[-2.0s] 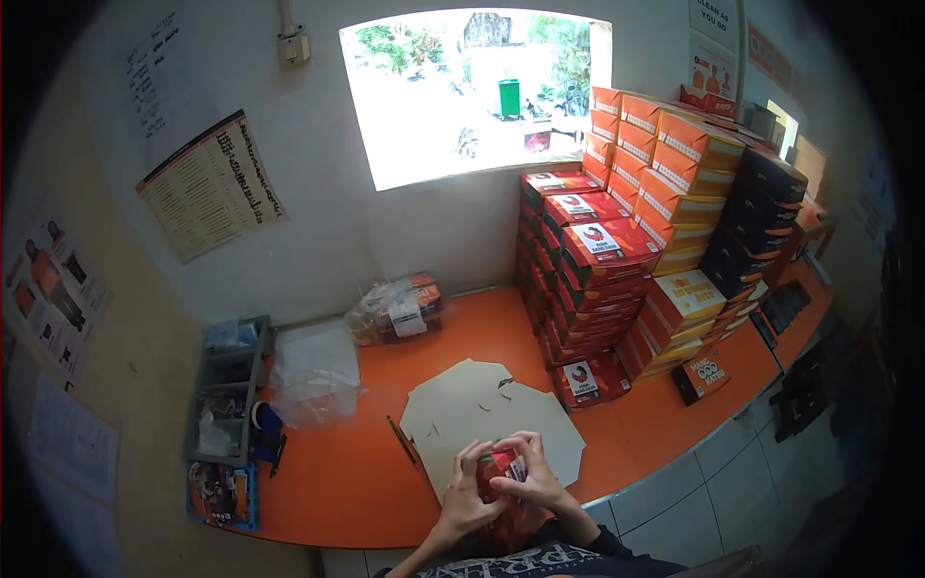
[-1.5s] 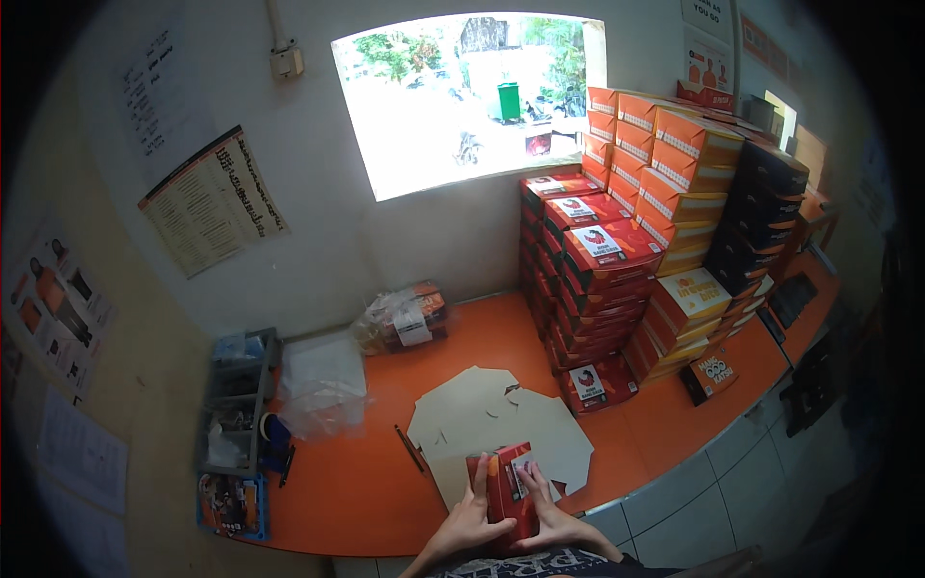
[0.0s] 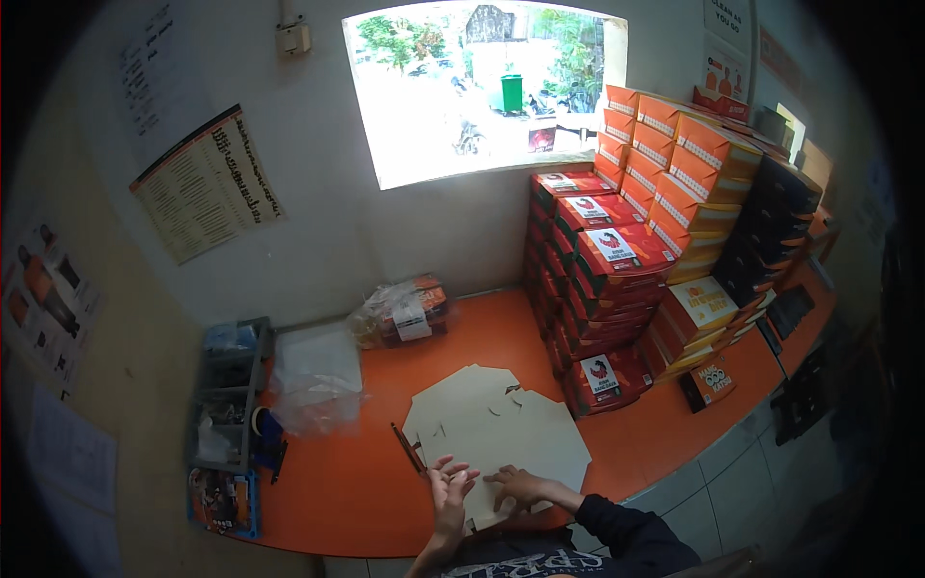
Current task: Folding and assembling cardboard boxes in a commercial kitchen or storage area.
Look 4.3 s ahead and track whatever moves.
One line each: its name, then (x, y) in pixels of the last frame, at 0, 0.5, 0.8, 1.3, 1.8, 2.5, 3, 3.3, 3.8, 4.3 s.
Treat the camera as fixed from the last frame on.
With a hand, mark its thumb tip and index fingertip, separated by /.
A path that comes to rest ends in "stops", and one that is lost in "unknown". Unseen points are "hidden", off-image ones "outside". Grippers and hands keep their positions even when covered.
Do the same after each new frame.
red cardboard box with cream inside: (499, 441) (519, 491) (512, 527) (493, 503) (429, 535) (487, 537) (508, 535) (493, 490) (465, 540) (461, 521)
left hand: (461, 468)/(446, 452) (463, 492)/(462, 487) (489, 532)/(502, 512) (443, 458)/(442, 431) (462, 482)/(435, 446) (464, 514)/(464, 507) (479, 498)/(481, 480) (461, 465)/(448, 442) (464, 479)/(463, 468) (472, 465)/(463, 448)
right hand: (515, 506)/(497, 502) (562, 448)/(561, 420) (535, 513)/(519, 498) (503, 514)/(493, 496) (486, 479)/(485, 469) (502, 471)/(487, 454) (499, 483)/(499, 472) (501, 470)/(500, 460) (499, 483)/(501, 472) (496, 482)/(493, 474)

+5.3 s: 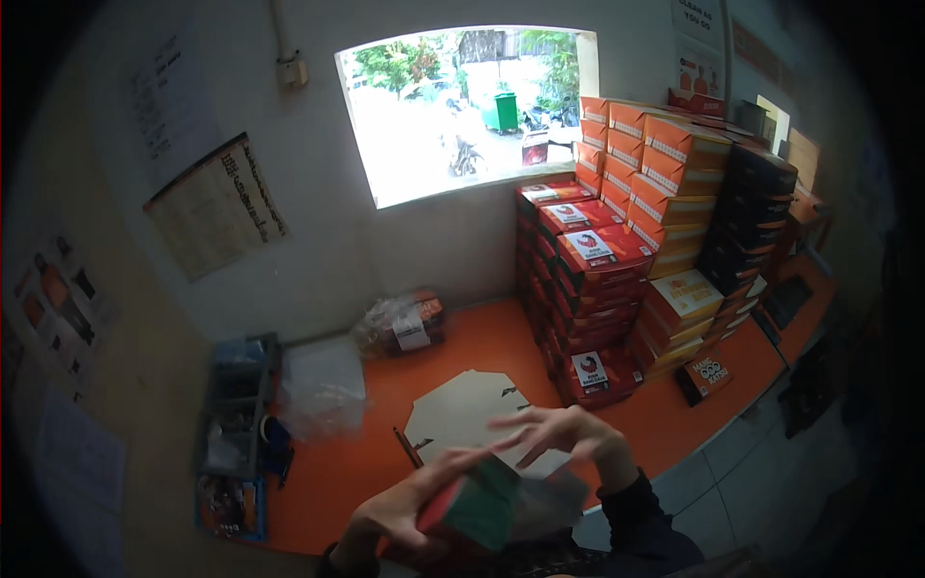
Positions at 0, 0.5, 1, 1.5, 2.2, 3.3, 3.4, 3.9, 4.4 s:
red cardboard box with cream inside: (484, 509) (482, 476) (453, 477) (469, 465) (505, 503) (473, 448) (492, 442) (610, 354) (606, 352)
left hand: (444, 554)/(483, 447) (486, 526)/(457, 429) (402, 441)/(437, 421) (438, 457)/(487, 448) (499, 486)/(473, 441) (455, 473)/(415, 452) (459, 465)/(415, 440) (526, 488)/(503, 433) outside/(397, 512)
right hand: (566, 480)/(524, 457) (526, 496)/(529, 501) (502, 522)/(474, 518) (502, 483)/(516, 463) (489, 488)/(508, 445) (495, 496)/(550, 420) (515, 477)/(566, 407) (607, 390)/(599, 368) (517, 494)/(496, 487)

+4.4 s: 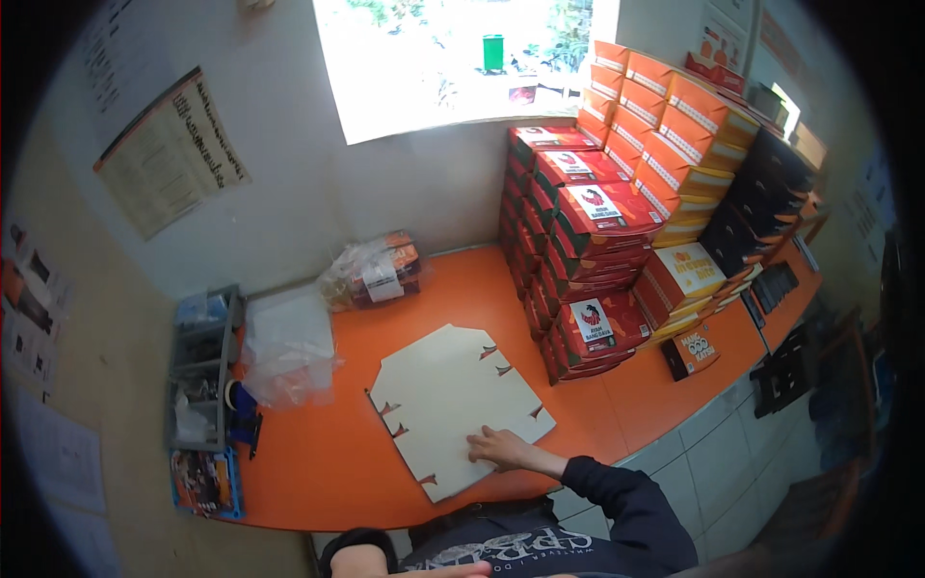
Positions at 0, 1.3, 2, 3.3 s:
flat cream cardboard box blank: (457, 407) (451, 402) (451, 355) (427, 399)
left hand: outside (459, 468)/(464, 446) (413, 420)/(404, 395) (346, 343)/(358, 340)
right hand: (497, 462)/(476, 454) (500, 438)/(486, 430) (476, 415)/(461, 405) (505, 426)/(481, 433)

